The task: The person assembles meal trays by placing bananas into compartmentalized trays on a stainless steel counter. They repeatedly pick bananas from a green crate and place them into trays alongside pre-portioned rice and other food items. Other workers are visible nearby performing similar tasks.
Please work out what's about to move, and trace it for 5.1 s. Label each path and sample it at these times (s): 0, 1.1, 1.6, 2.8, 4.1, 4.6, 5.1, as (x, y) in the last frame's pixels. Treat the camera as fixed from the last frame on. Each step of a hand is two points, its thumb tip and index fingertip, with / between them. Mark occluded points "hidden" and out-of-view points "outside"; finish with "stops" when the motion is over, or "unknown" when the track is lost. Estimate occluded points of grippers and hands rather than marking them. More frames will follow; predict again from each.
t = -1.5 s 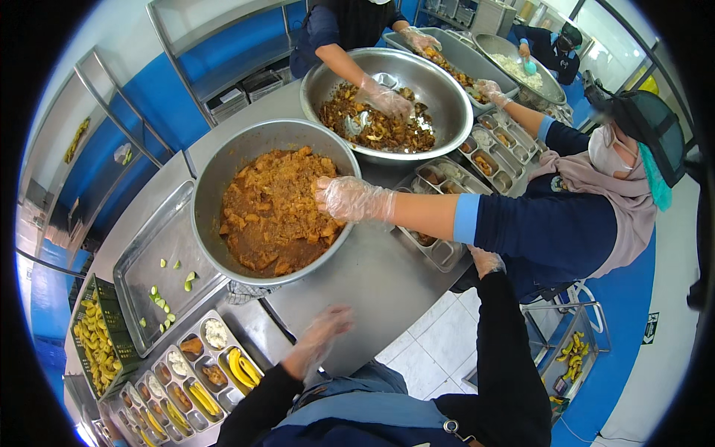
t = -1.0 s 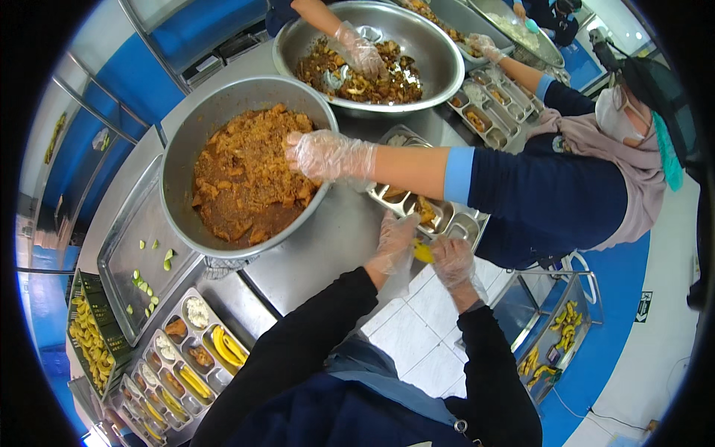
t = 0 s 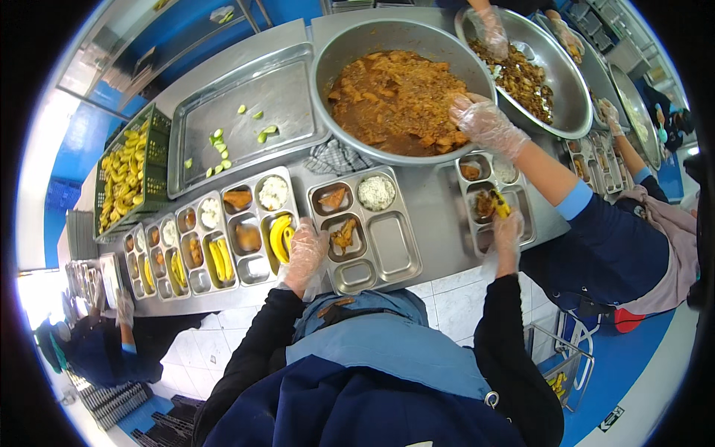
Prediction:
steel meal tray with rice and sides: (364, 229) (320, 236) (281, 233) (281, 233) (297, 222) (297, 212) (285, 206)
steel meal tray with rice and sides: (494, 201) (432, 217) stops
steel meal tray with rice, sides and bananas: (263, 223) (263, 223) (263, 223) (263, 223) (255, 224) (245, 226) (232, 223)
steel meal tray with rice, sides and bananas: (204, 244) (204, 244) (204, 244) (204, 244) (214, 244) (197, 252) (167, 244)
steel meal tray with rice, sides and bananas: (168, 257) (168, 257) (168, 257) (168, 257) (149, 265) stops
small dark-spotted banana: (500, 205) (343, 239) (300, 224) stops
small yellow banana: hidden hidden hidden (343, 237) hidden (306, 210) (306, 210)
left hand: (323, 233)/(312, 226) (131, 202)/(125, 199) (141, 163)/(139, 158) (205, 283)/(216, 269) (200, 290)/(200, 288) (196, 300)/(197, 301) (190, 172)/(193, 147)
right hand: (497, 213)/(506, 210) (361, 243)/(369, 225) (299, 252)/(304, 237) (375, 243)/(389, 235) (333, 225)/(339, 217) (318, 226)/(323, 217) (475, 226)/(473, 233)

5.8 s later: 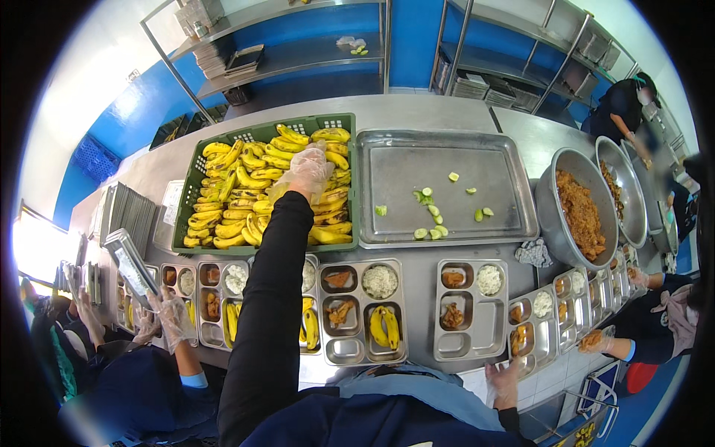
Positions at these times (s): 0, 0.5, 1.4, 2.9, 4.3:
steel meal tray with rice and sides: (533, 330) (515, 319) (492, 316) stops
steel meal tray with rice and sides: (570, 307) (570, 307) (555, 304) (546, 306) (546, 306)
pair of short yellow bananas: hidden hidden (346, 154) (437, 315) (434, 321)
left hand: (330, 161)/(322, 142) (331, 178)/(321, 152) (357, 162)/(356, 142) (428, 323)/(428, 295) (290, 205)/(280, 196)
right hand: (520, 354)/(506, 359) (486, 366)/(491, 361) (525, 349)/(516, 353) (437, 333)/(450, 315) (324, 138)/(327, 132)

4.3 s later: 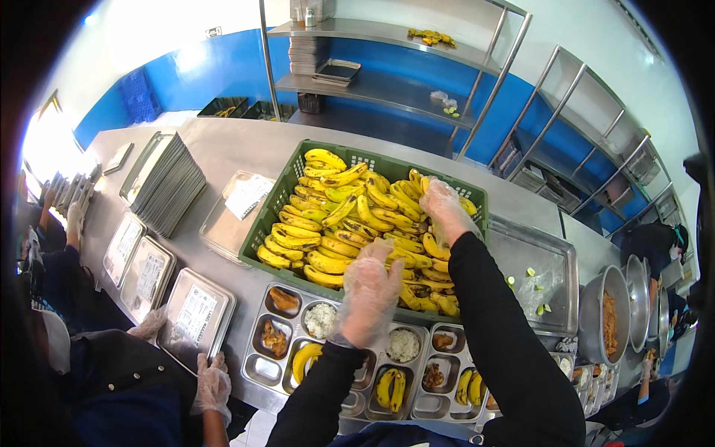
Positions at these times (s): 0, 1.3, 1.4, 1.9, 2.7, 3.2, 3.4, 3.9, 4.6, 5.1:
slim yellow banana: (425, 184) (517, 402) stops
bruised yellow banana: hidden (534, 407) (535, 406) (521, 395) (521, 404) (557, 405) (558, 407) (556, 395) hidden hidden
long yellow banana: hidden (444, 364) (449, 376) (475, 421) (486, 423) (510, 394) (507, 395) (512, 392) hidden hidden
left hand: (400, 259)/(390, 246) (446, 355)/(447, 333) (456, 368)/(458, 350) (488, 417)/(482, 404) (494, 426)/(491, 410) (514, 405)/(512, 389) (509, 405)/(513, 386) (516, 410)/(529, 391) (357, 384)/(351, 373) (330, 248)/(315, 226)
right hand: (428, 194)/(431, 188) (520, 407)/(521, 407) (522, 407)/(524, 407) (514, 400)/(524, 393) (520, 415)/(514, 411) (554, 418)/(548, 414) (555, 420)/(550, 419) (557, 408)/(548, 400) (421, 218)/(428, 212) (332, 161)/(343, 154)

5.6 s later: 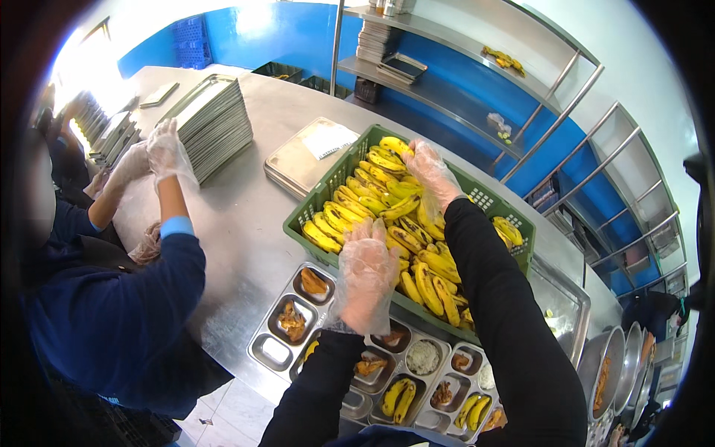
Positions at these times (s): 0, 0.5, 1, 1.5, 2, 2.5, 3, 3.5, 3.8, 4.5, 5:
steel meal tray with rice and sides: (501, 421) (501, 421) (501, 421) (501, 421) (501, 421) (501, 421) (501, 421) (507, 426) (491, 419) (326, 348) (252, 313)
steel meal tray with rice and sides: (535, 430) (535, 430) (535, 430) (535, 430) (535, 430) (535, 430) (535, 430) (530, 429) (530, 427) (398, 376) (307, 342)
golden yellow banana: (397, 148) (556, 311) (549, 416) (549, 412) (563, 431) (531, 433) (317, 368) stops
bright yellow banana: hidden hidden hidden (446, 188) (505, 350) outside outside (541, 436) (497, 433) (303, 361) (303, 361)
left hand: (394, 249)/(380, 223) (405, 201)/(400, 188) (430, 182)/(424, 179) (477, 206)/(480, 222) (533, 386)/(531, 386) outside outside outside/(469, 445) (443, 444)/(430, 428) (326, 405)/(322, 402) (437, 426)/(433, 421)
right hand: (405, 155)/(414, 147) (555, 327)/(541, 312) (538, 419)/(531, 409) (538, 425)/(528, 411) outside/(558, 433) (526, 444)/(524, 441) outside/(523, 442) (530, 433)/(535, 431) (526, 428)/(528, 425) (435, 412)/(431, 405) (560, 441)/(561, 439)

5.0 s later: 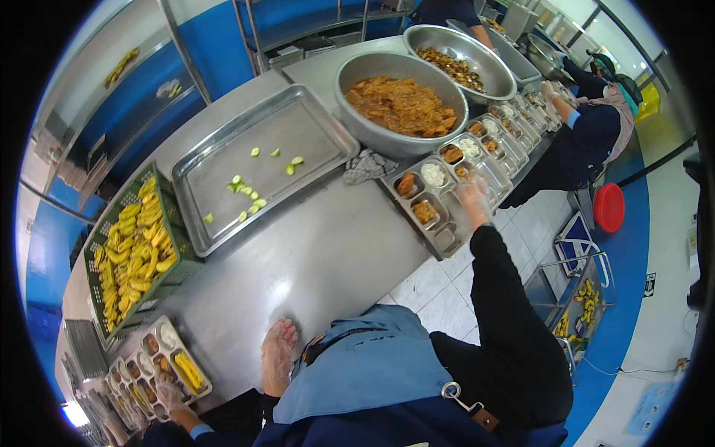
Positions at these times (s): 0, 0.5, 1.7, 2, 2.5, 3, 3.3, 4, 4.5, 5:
steel meal tray with rice and sides: (430, 203) (430, 203) (227, 328) (195, 347) stops
steel meal tray with rice and sides: (473, 168) (473, 168) (284, 291) (246, 310) (237, 306) stops
steel meal tray with rice and sides: (499, 143) (495, 146) (347, 243) (289, 260) (263, 283) stops
greenish-yellow banana: hidden hidden hidden hidden hidden (128, 213) (134, 210) (143, 293) (219, 349) (211, 357)
curved greenish-yellow banana: hidden hidden hidden hidden hidden hidden (137, 211) (150, 289) (225, 344) (221, 354)
left hand: (276, 324)/(282, 320) (370, 288)/(366, 284) (242, 368)/(235, 368) (230, 377)/(230, 376) (231, 394)/(238, 389) (179, 387)/(175, 390) (168, 387)/(160, 390) (165, 357)/(165, 339) (213, 347)/(213, 343) (207, 376)/(193, 369)
right hand: (463, 184)/(464, 180) (498, 160)/(501, 160) (358, 252)/(362, 246) (309, 268)/(313, 262) (158, 223)/(162, 219) (129, 219)/(139, 209) (141, 216)/(140, 202) (155, 286)/(153, 281) (218, 340)/(220, 332) (179, 324)/(178, 311)

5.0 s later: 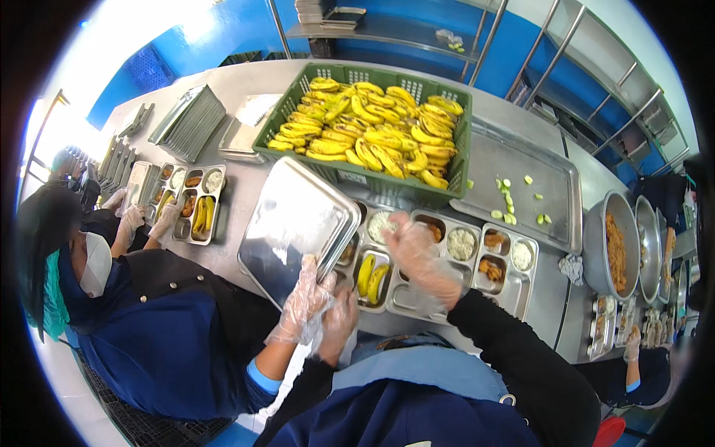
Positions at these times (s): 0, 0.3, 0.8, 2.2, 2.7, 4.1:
pair of ripe yellow bananas: hidden hidden (372, 111) (409, 91) (452, 284) (435, 290)
left hand: (355, 291)/(346, 271) (324, 288)/(312, 270) (276, 231)/(307, 235) (342, 329)/(334, 318) (329, 308)/(336, 330) (347, 335)/(337, 323)
right hand: (388, 229)/(396, 218) (387, 101)/(390, 101) (362, 87)/(375, 90) (430, 91)/(408, 94) (448, 286)/(450, 281) (437, 139)/(438, 135)

